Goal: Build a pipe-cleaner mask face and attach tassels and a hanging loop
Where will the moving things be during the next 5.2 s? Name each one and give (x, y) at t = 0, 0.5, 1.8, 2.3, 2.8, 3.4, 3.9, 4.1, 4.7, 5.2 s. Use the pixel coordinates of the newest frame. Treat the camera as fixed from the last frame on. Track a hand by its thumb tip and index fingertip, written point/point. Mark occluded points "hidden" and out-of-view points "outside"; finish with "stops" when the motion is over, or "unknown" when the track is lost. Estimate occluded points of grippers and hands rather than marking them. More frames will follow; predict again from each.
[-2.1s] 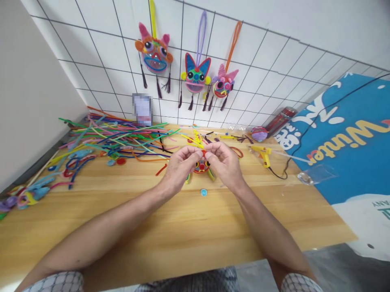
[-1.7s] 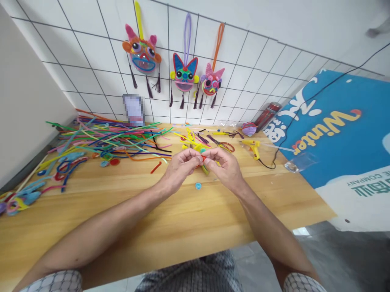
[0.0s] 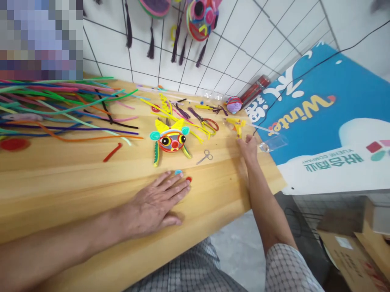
yellow hot glue gun: (237, 125) (246, 127) (205, 163) (204, 163) (204, 163) (208, 159) (233, 134) (239, 128) (231, 132) (231, 132)
left hand: (181, 219)/(191, 189) (178, 210)/(183, 180) (181, 211)/(182, 177) stops
right hand: (238, 139)/(245, 135) (242, 133)/(244, 135) (208, 167)/(207, 163) (208, 167)/(206, 163) (208, 167)/(206, 163) (209, 165)/(209, 159) unknown

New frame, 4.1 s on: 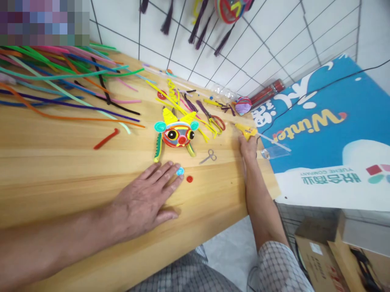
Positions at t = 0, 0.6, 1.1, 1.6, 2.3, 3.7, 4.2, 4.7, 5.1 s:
small red pipe-cleaner coil: (190, 178) (190, 179) (191, 177) (187, 177) (187, 176) (181, 171) stops
right hand: (242, 135)/(245, 136) (189, 184)/(189, 178) (193, 179)/(189, 174) (188, 181)/(188, 177) (189, 180)/(187, 178) (185, 173)/(181, 170) (183, 172)/(180, 170) (184, 172)/(182, 170) (182, 175)/(180, 168)

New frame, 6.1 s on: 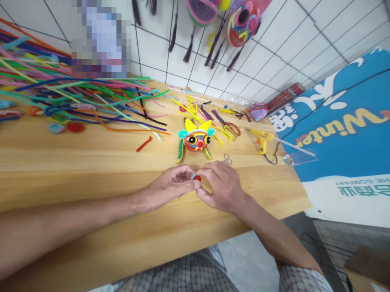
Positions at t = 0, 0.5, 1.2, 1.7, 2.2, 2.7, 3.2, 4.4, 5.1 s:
small red pipe-cleaner coil: (197, 178) (195, 173) (195, 175) (196, 173) (196, 174) (196, 173) (208, 140) (202, 138) (203, 137)
light blue pipe-cleaner coil: (195, 176) (195, 171) (195, 171) (195, 171) (195, 171) (195, 172) (206, 140) (201, 137) (202, 136)
left hand: (200, 183)/(195, 183) (197, 172)/(193, 178) (198, 174)/(192, 180) (197, 172)/(191, 177) (200, 175)/(193, 179) (200, 175)/(191, 178) (196, 172)/(190, 181) (197, 175)/(193, 184) (191, 157)/(179, 122)
right hand: (199, 181)/(198, 177) (195, 176)/(193, 168) (195, 176)/(193, 172) (200, 174)/(197, 168) (198, 173)/(196, 173) (198, 176)/(193, 171) (208, 144)/(206, 141) (204, 137)/(199, 134) (212, 134)/(208, 130)

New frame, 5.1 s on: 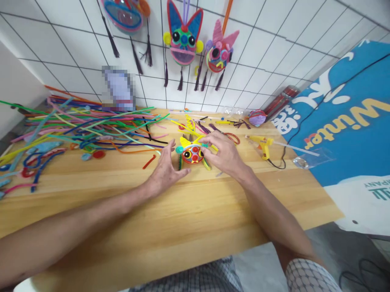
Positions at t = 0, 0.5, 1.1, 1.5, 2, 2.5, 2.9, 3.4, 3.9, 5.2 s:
small red pipe-cleaner coil: (196, 150) (195, 150) (196, 150) (195, 150) (195, 151) (197, 151) (205, 174) (206, 181) stops
light blue pipe-cleaner coil: (194, 149) (194, 149) (194, 149) (194, 150) (194, 150) (195, 151) (204, 174) (205, 181) stops
yellow hot glue gun: (263, 144) (263, 144) (263, 144) (263, 144) (263, 144) (263, 144) (263, 144) (264, 143) (263, 136) (224, 149)
left hand: (189, 169)/(175, 140) (194, 165)/(183, 137) (193, 165)/(185, 138) (193, 164)/(187, 139) (192, 164)/(187, 140) (192, 164)/(187, 140) (193, 164)/(188, 141) (193, 164)/(185, 153) stops
right hand: (203, 147)/(199, 144) (200, 152)/(196, 149) (197, 150)/(194, 150) (197, 150)/(193, 150) (201, 152)/(194, 147) (198, 151)/(196, 150) (208, 175)/(205, 174) (260, 151)/(265, 150) (253, 142)/(257, 142) (226, 155)/(226, 151)

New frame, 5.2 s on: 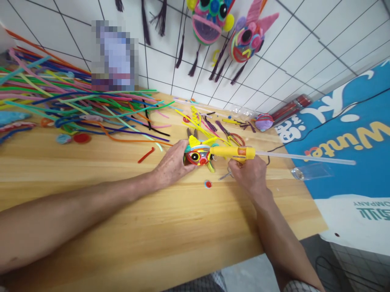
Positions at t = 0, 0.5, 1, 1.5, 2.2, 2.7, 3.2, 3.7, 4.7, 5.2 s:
small red pipe-cleaner coil: (209, 184) (209, 184) (209, 184) (209, 184) (209, 184) (209, 184) (209, 184) (209, 184) (207, 151) (206, 152)
light blue pipe-cleaner coil: (208, 184) (208, 184) (208, 184) (208, 184) (208, 184) (208, 184) (208, 184) (207, 185) (205, 150) (204, 151)
yellow hot glue gun: (235, 152) (236, 153) (236, 153) (236, 152) (235, 153) (273, 141) (269, 150) stops
right hand: (235, 158)/(234, 154) (236, 159)/(235, 157) (236, 159)/(235, 153) (237, 158)/(236, 152) (236, 160)/(236, 155) (259, 146)/(258, 153) (263, 153)/(265, 155) (211, 191)/(209, 185) (205, 152)/(204, 151) (207, 154)/(205, 149)

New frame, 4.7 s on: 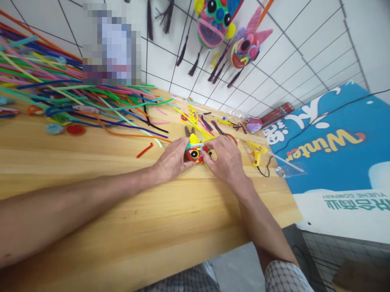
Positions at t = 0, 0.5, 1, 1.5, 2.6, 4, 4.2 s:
right hand: (204, 149)/(203, 148) (206, 151)/(204, 147) (205, 150)/(203, 147) (206, 151)/(204, 146) (216, 148)/(214, 145) (205, 151)/(203, 149) (204, 150)/(202, 149)

